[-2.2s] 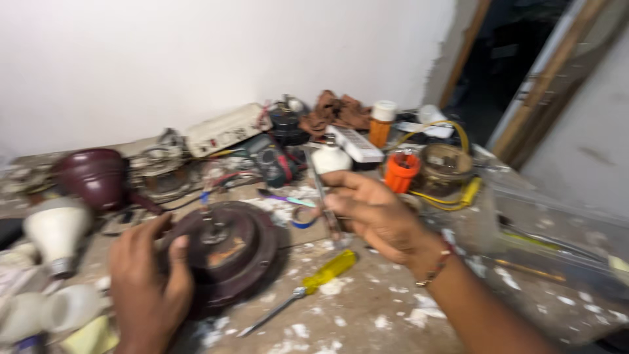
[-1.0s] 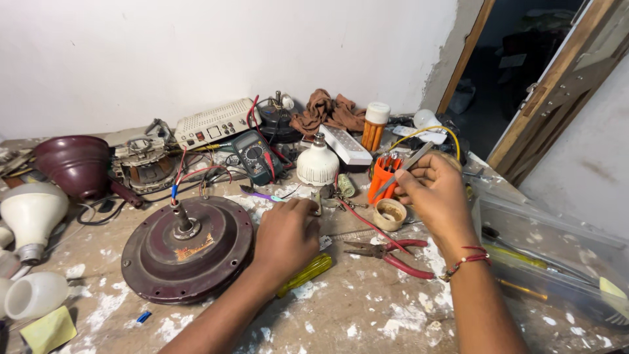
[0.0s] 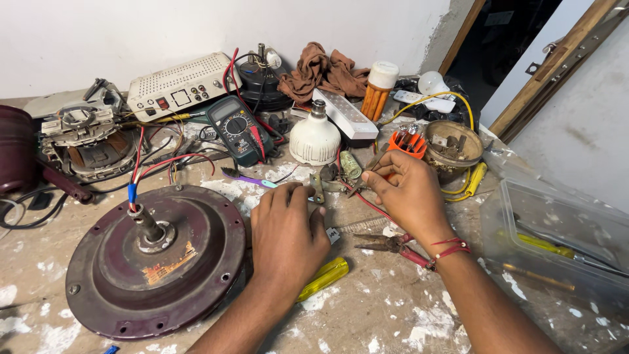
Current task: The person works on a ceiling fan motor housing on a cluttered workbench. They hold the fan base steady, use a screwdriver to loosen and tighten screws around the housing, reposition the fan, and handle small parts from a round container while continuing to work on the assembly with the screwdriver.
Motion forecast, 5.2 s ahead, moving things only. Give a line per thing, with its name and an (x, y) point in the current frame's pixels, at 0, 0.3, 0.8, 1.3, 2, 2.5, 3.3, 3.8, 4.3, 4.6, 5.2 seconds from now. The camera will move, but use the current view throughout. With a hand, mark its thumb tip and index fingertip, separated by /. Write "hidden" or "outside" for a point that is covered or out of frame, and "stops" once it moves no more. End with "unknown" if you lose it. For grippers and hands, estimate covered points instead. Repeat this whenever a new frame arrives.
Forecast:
metal tweezers: (369, 169) (370, 168) (370, 167) (379, 159) (368, 169) (379, 159) (358, 180) (299, 200) (290, 202) (257, 222) (240, 254)
small metal screw: hidden hidden hidden (343, 191) (328, 198) (320, 190) (200, 228) (108, 256) (112, 254) (107, 250) (73, 256)
left hand: (318, 212)/(309, 192) (320, 213)/(311, 193) (321, 214)/(313, 193) (331, 215)/(316, 187) (339, 203)/(327, 185) (325, 196)/(315, 174) (169, 258)/(148, 236) (120, 267)/(94, 245) (126, 261)/(104, 241) (119, 264)/(99, 236) (66, 253)/(119, 244)
right hand: (364, 176)/(371, 176) (366, 173)/(375, 175) (367, 174)/(373, 173) (379, 165)/(384, 169) (378, 165)/(381, 174) (367, 163)/(362, 159) (358, 180)/(359, 172) (318, 214)/(315, 198) (309, 212)/(307, 197) (273, 203)/(269, 182) (64, 281)/(59, 259)

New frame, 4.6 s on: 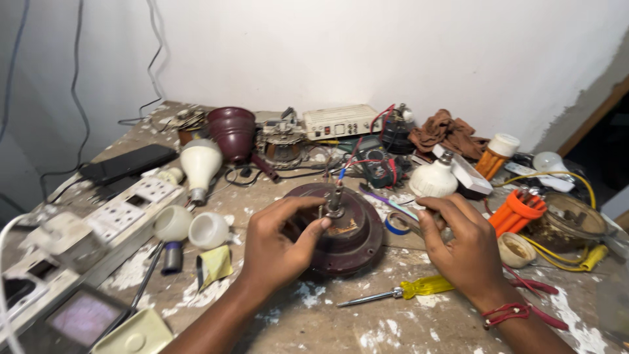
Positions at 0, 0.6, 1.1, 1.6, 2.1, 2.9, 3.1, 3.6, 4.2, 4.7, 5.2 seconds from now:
metal tweezers: (413, 223) (427, 236) stops
small metal screw: (321, 211) (315, 206) (368, 224) (385, 235) (368, 248) (334, 258) (334, 259) hidden hidden hidden hidden
left hand: (325, 222)/(319, 202) (308, 204)/(326, 211) (319, 220)/(314, 210) (328, 241)/(317, 206) (332, 251)/(316, 188) (329, 266)/(317, 191) (328, 267)/(317, 190) (319, 260)/(311, 183) stops
right hand: (421, 216)/(421, 200) (319, 215)/(321, 202) (372, 234)/(376, 225) (391, 239)/(387, 230) (377, 256)/(374, 242) (345, 270)/(341, 259) (345, 271)/(340, 262) (343, 271)/(345, 260) (340, 269)/(346, 261) (336, 270)/(344, 260) (341, 267)/(339, 261)

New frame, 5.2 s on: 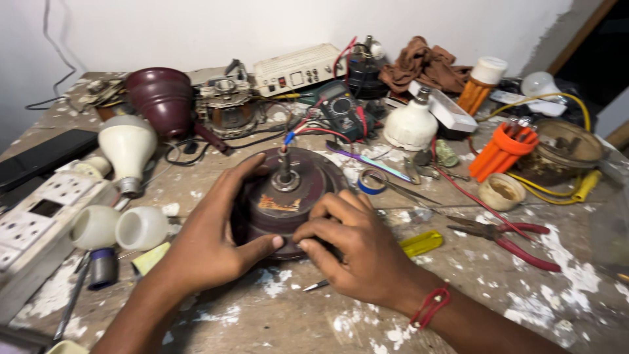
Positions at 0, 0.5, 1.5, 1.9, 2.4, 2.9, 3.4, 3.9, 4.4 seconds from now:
yellow-handled screwdriver: (408, 247) (408, 247) (408, 247) (408, 247) (385, 251) (412, 181) (328, 148) (331, 156) (382, 125)
left hand: (277, 243)/(260, 155) (275, 246)/(259, 157) (279, 239)/(263, 157) (280, 241)/(262, 157) (262, 212)/(245, 155) (263, 204)/(246, 162) (235, 185)/(232, 180) (251, 197)/(254, 190) (245, 192)/(243, 181)
right hand: (306, 246)/(303, 240) (300, 253)/(305, 243) (301, 247)/(310, 237) (300, 242)/(310, 232) (420, 260)/(408, 232) (449, 179)/(441, 163) (375, 145)/(365, 124) (377, 146)/(374, 114) (440, 102)/(419, 100)

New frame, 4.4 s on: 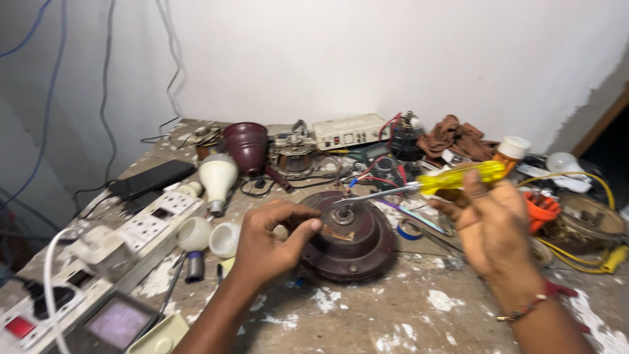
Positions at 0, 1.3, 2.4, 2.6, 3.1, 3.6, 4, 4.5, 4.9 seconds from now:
yellow-handled screwdriver: (428, 185) (421, 209) (386, 208) (428, 192) (418, 218) (411, 222) (408, 224) (402, 230) (384, 230)
left hand: (317, 224)/(315, 215) (322, 224)/(319, 213) (302, 221)/(298, 212) (308, 223)/(289, 193) (332, 235)/(306, 202) (334, 239)/(310, 202) (335, 240)/(310, 201) (333, 243)/(311, 202) (332, 245)/(309, 204)
right hand: (473, 172)/(456, 169) (458, 180)/(454, 199) (414, 203)/(412, 194) (461, 184)/(453, 172) (449, 196)/(456, 150) (440, 201)/(449, 153) (435, 204)/(443, 155) (417, 213)/(424, 160) (375, 217)/(390, 182)

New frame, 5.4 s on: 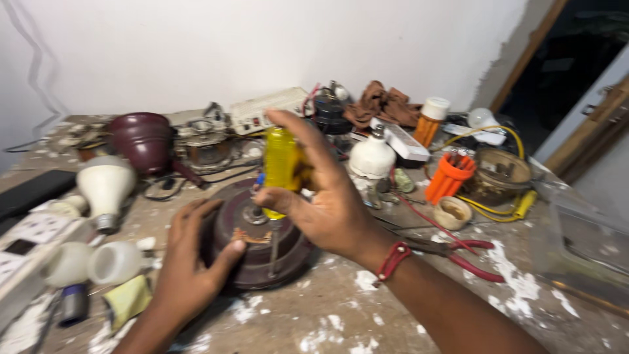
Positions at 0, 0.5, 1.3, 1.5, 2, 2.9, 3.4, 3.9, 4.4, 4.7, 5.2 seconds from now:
maroon ceiling fan motor housing: (258, 234) (255, 236) (258, 233) (263, 231) stops
yellow-handled screwdriver: (276, 209) (280, 213) (280, 214) (282, 214) (280, 211) (288, 215) (282, 222) (287, 218) (289, 216) (282, 216) (287, 215)
right hand: (256, 199)/(273, 112) (282, 179)/(270, 128) (297, 184)/(267, 138) (292, 188)/(280, 139) (304, 175)/(286, 129) (291, 179)/(314, 131) (294, 188)/(271, 148) (274, 198)/(262, 135) (291, 194)/(279, 140) (293, 189)/(277, 119) (284, 184)/(282, 128)

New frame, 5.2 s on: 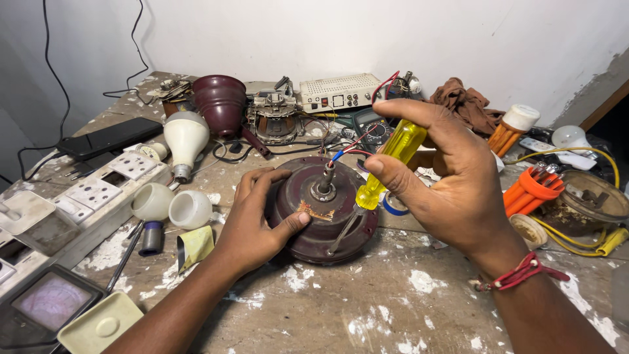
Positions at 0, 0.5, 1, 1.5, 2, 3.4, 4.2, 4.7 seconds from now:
right hand: (371, 165)/(381, 108) (376, 160)/(384, 112) (399, 166)/(375, 108) (392, 178)/(381, 105) (381, 178)/(396, 120) (392, 174)/(413, 129) (421, 161)/(410, 129) (406, 162)/(415, 126)

